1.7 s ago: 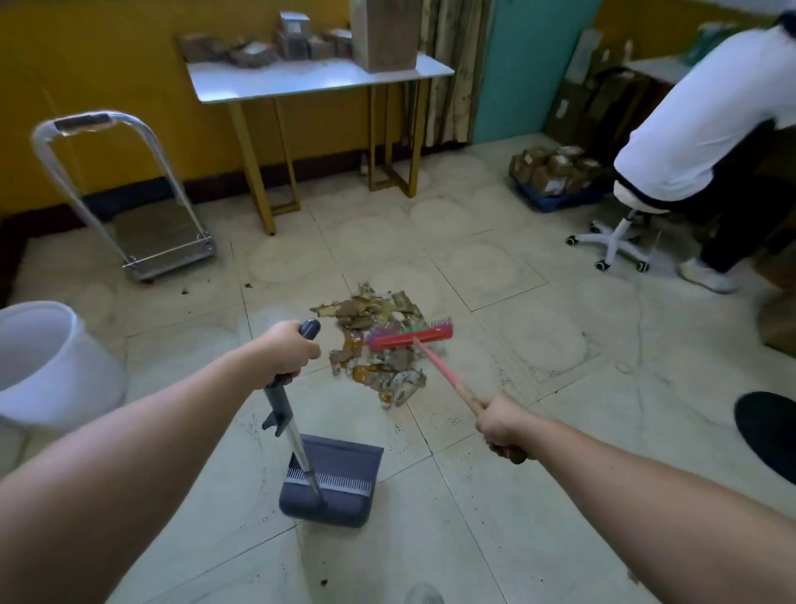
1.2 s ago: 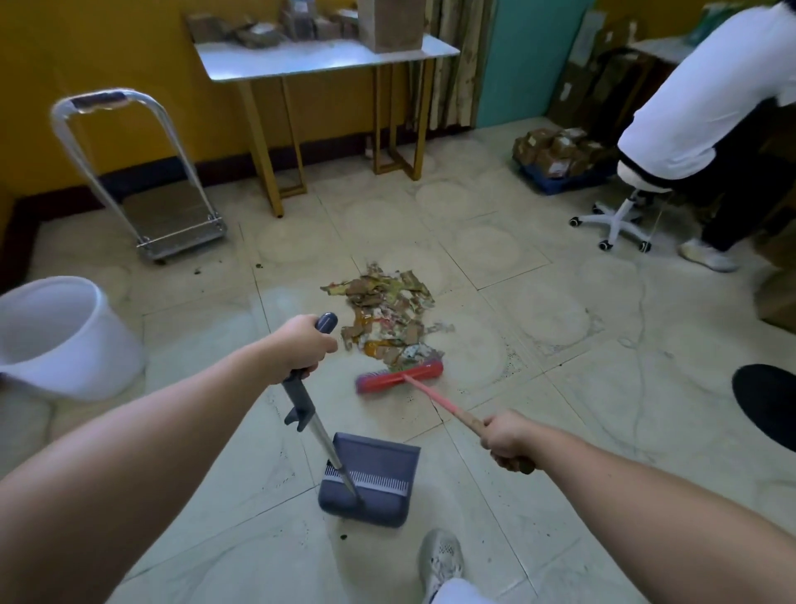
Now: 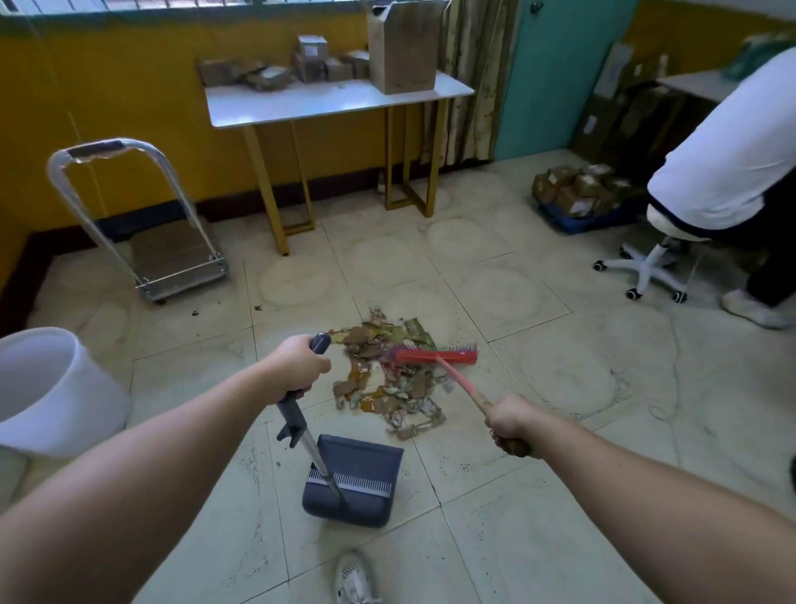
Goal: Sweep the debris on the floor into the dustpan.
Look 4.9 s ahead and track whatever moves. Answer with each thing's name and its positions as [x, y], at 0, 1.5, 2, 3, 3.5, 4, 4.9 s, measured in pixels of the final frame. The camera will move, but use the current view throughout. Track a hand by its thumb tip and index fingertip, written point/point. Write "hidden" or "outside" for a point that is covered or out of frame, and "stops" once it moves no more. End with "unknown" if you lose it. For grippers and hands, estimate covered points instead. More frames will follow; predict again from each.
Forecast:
red broom with long handle: [443, 364] [378, 274] [370, 231] [353, 241] [326, 261] [346, 281] [481, 301]
dark gray long-handled dustpan: [347, 473] [332, 369] [353, 320] [338, 333] [337, 324] [330, 380] [419, 400]
pile of cardboard and paper scraps: [388, 371] [380, 316] [380, 285] [380, 285] [377, 288] [374, 305] [421, 335]
left hand: [322, 365]/[318, 363] [306, 281]/[303, 279] [306, 263]/[303, 260] [299, 280]/[296, 277] [286, 282]/[283, 277] [300, 317]/[298, 313] [388, 341]/[390, 335]
right hand: [496, 417]/[488, 422] [444, 287]/[443, 296] [410, 248]/[406, 255] [393, 262]/[389, 262] [368, 262]/[354, 261] [402, 284]/[405, 292] [515, 335]/[513, 341]

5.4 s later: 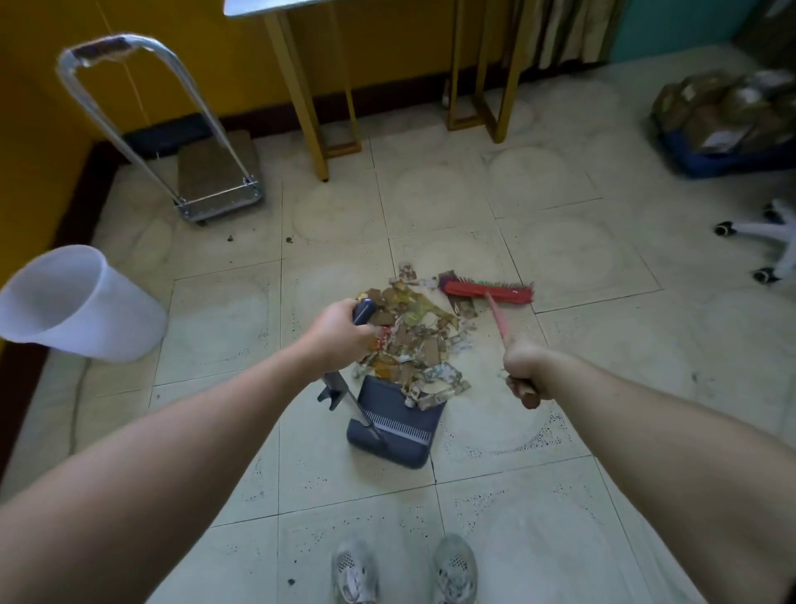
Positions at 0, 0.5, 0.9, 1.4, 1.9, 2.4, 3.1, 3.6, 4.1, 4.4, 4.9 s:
red broom with long handle: [491, 303] [459, 358] [446, 348] [452, 334] [438, 400] [441, 347] [434, 394] [443, 352] [440, 403] [437, 337] [442, 399]
dark gray long-handled dustpan: [391, 421] [385, 430] [372, 432] [378, 423] [377, 440] [376, 437] [373, 447] [374, 437] [372, 439] [371, 433] [376, 431]
pile of cardboard and paper scraps: [410, 339] [408, 367] [395, 371] [402, 362] [388, 395] [393, 382] [385, 404] [392, 385] [384, 394] [383, 385] [387, 393]
left hand: [370, 331]/[370, 329] [374, 317]/[374, 318] [369, 326]/[365, 323] [372, 328]/[368, 326] [374, 327]/[377, 325] [361, 329]/[359, 330] [368, 327]/[359, 333] [371, 325]/[365, 328] [374, 308]/[363, 320] [372, 316]/[356, 320] [373, 317]/[363, 321]
right hand: [522, 357]/[518, 347] [525, 431]/[516, 416] [492, 415]/[490, 417] [487, 395]/[486, 387] [531, 469]/[515, 472] [490, 405]/[486, 387] [546, 491]/[532, 491] [493, 402]/[485, 377] [548, 476]/[519, 468] [525, 404]/[507, 389] [529, 504]/[512, 454]

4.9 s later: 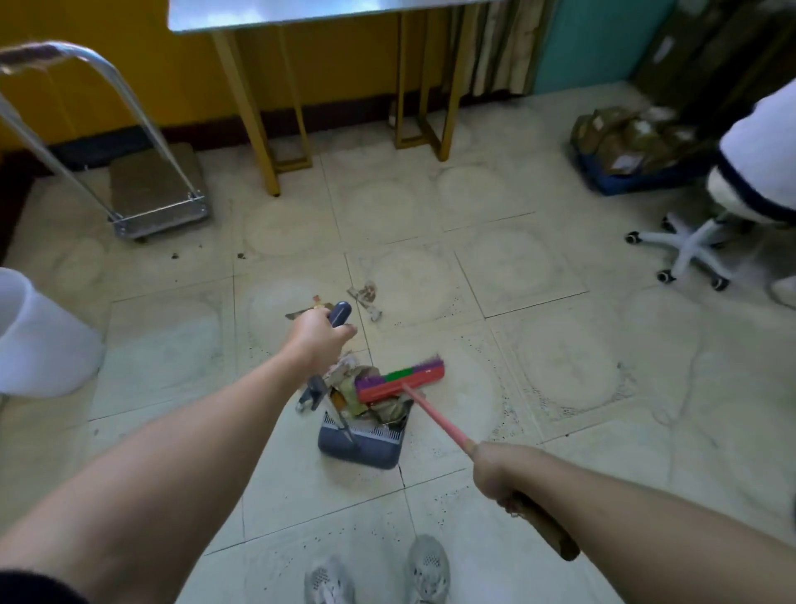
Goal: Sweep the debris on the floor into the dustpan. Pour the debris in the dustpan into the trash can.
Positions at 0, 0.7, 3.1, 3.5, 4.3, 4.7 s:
red broom with long handle: [417, 397] [418, 356] outside outside outside outside
dark gray long-handled dustpan: [361, 431] [351, 402] outside outside outside outside
pile of cardboard and paper scraps: [367, 396] [342, 357] outside outside outside outside
left hand: [351, 326]/[341, 331] [297, 268]/[291, 284] outside outside outside outside
right hand: [499, 479]/[480, 441] [519, 425]/[499, 392] outside outside outside outside

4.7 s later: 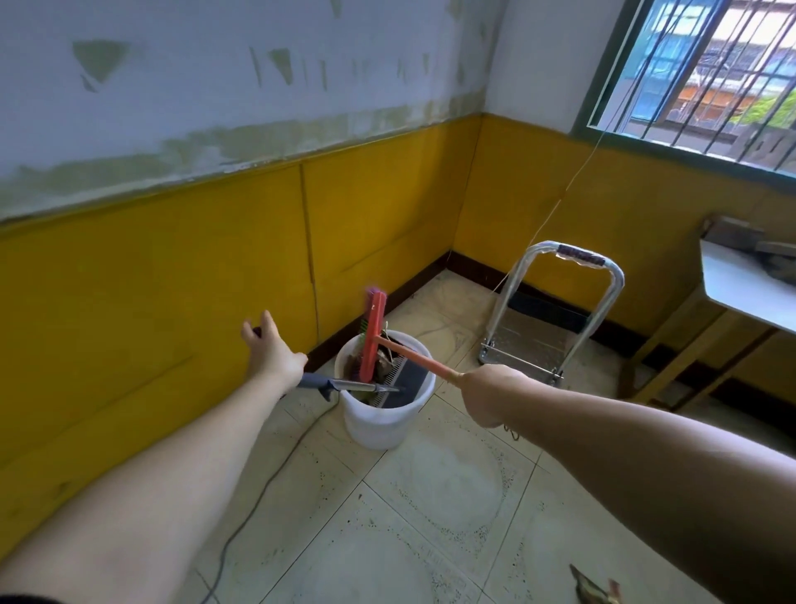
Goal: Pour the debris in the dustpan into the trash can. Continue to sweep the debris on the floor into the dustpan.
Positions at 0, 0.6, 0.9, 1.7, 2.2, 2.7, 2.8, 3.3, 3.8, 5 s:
red broom with long handle: [389, 345] [399, 343] [408, 339] [418, 332] [463, 353] [458, 341] [453, 335] [462, 328] [472, 311] [641, 418]
dark gray long-handled dustpan: [393, 385] [398, 383] [405, 381] [425, 378] [483, 395] [469, 392] [464, 388] [449, 387] [454, 400] [610, 575]
pile of cardboard and paper scraps: [373, 371] [380, 368] [381, 369] [391, 397] [462, 423] [451, 432] [445, 431] outside stops
left hand: [302, 353]/[265, 310] [321, 384]/[316, 373] [337, 375]/[331, 365] [347, 350]/[338, 337] [383, 350]/[368, 340] [355, 349]/[335, 343] [353, 352]/[333, 347] [349, 336]/[329, 333] [358, 329]/[339, 326] [620, 443]/[620, 428]
right hand: [484, 403]/[472, 387] [493, 404]/[475, 384] [505, 408]/[482, 383] [537, 398]/[514, 378] [597, 430]/[565, 404] [588, 426]/[567, 404] [583, 423]/[561, 400] [590, 420]/[571, 396] [601, 413]/[581, 391] [781, 578]/[757, 549]

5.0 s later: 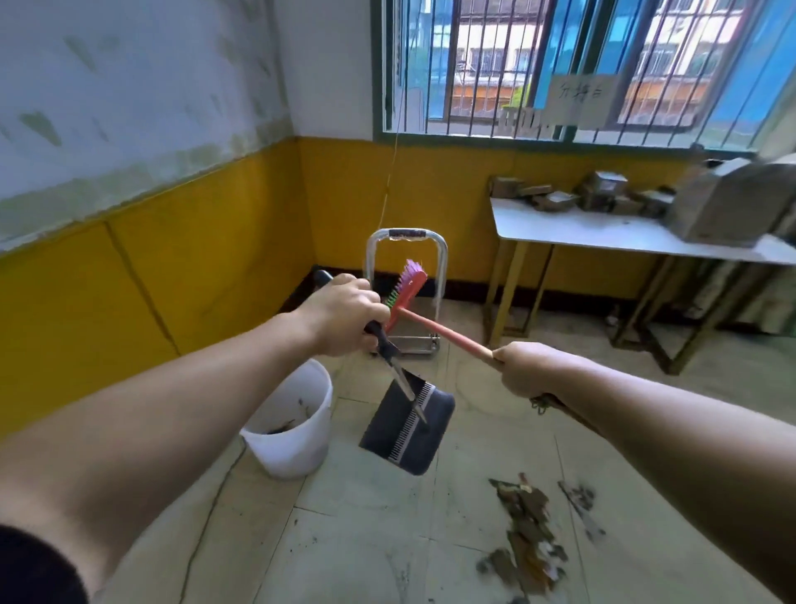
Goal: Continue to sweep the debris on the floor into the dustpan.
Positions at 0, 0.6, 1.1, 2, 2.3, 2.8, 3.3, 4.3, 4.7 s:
red broom with long handle: [415, 318] [511, 421] [482, 438] [462, 339] [466, 353] [490, 429] [568, 423] [559, 442] [572, 495]
dark gray long-handled dustpan: [407, 418] [465, 547] [451, 532] [449, 400] [445, 398] [424, 458] [487, 506] [515, 556] outside
pile of cardboard and paper scraps: [529, 536] [529, 536] [529, 536] [529, 536] [529, 536] [529, 536] [529, 536] [529, 536] [614, 547]
left hand: [386, 332]/[387, 324] [422, 458]/[421, 461] [433, 460]/[407, 417] [425, 338]/[417, 351] [422, 337]/[414, 349] [439, 366]/[422, 377] [492, 403]/[474, 412] [517, 450]/[501, 459] [519, 485]/[505, 498]
right hand: [505, 374]/[498, 367] [606, 487]/[591, 476] [557, 489]/[556, 489] [485, 351]/[481, 359] [505, 386]/[511, 396] [572, 483]/[583, 506] [643, 491]/[640, 511] [638, 526]/[630, 534] [665, 544]/[687, 565]

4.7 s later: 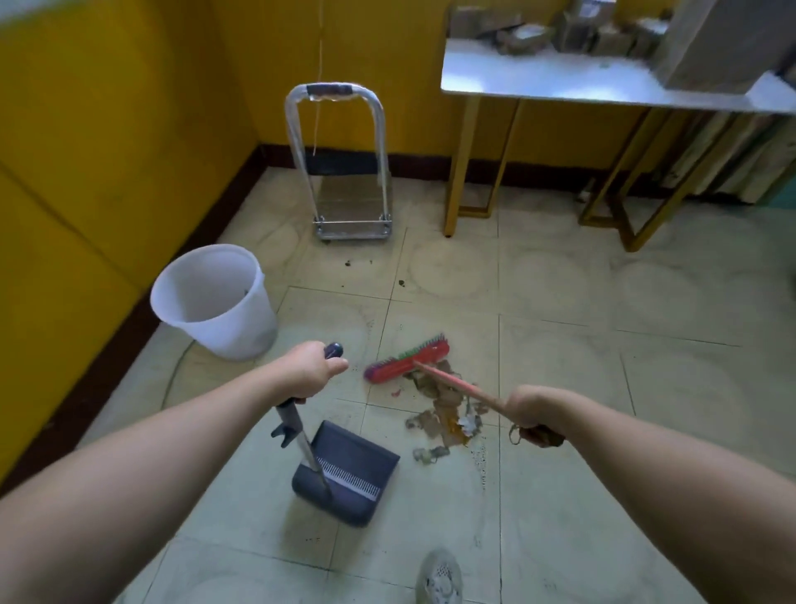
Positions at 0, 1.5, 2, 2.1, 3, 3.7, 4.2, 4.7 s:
red broom with long handle: [425, 367] outside [519, 552] [513, 533] [459, 454] [478, 380] [494, 424] [435, 409]
dark gray long-handled dustpan: [341, 468] outside outside outside outside [396, 518] [330, 465] [259, 437]
pile of cardboard and paper scraps: [445, 411] [529, 544] [549, 576] [452, 422] stops
left hand: [345, 360]/[324, 372] outside outside outside [385, 474]/[368, 495] [387, 391]/[369, 400] [366, 371]/[344, 370] [320, 366]/[296, 364]
right hand: [500, 406]/[517, 423] [590, 571]/[594, 579] [705, 565]/[703, 555] [692, 558]/[702, 548] [585, 471]/[609, 494] [581, 462]/[589, 488] [515, 512]/[507, 504] [464, 515]/[452, 522]

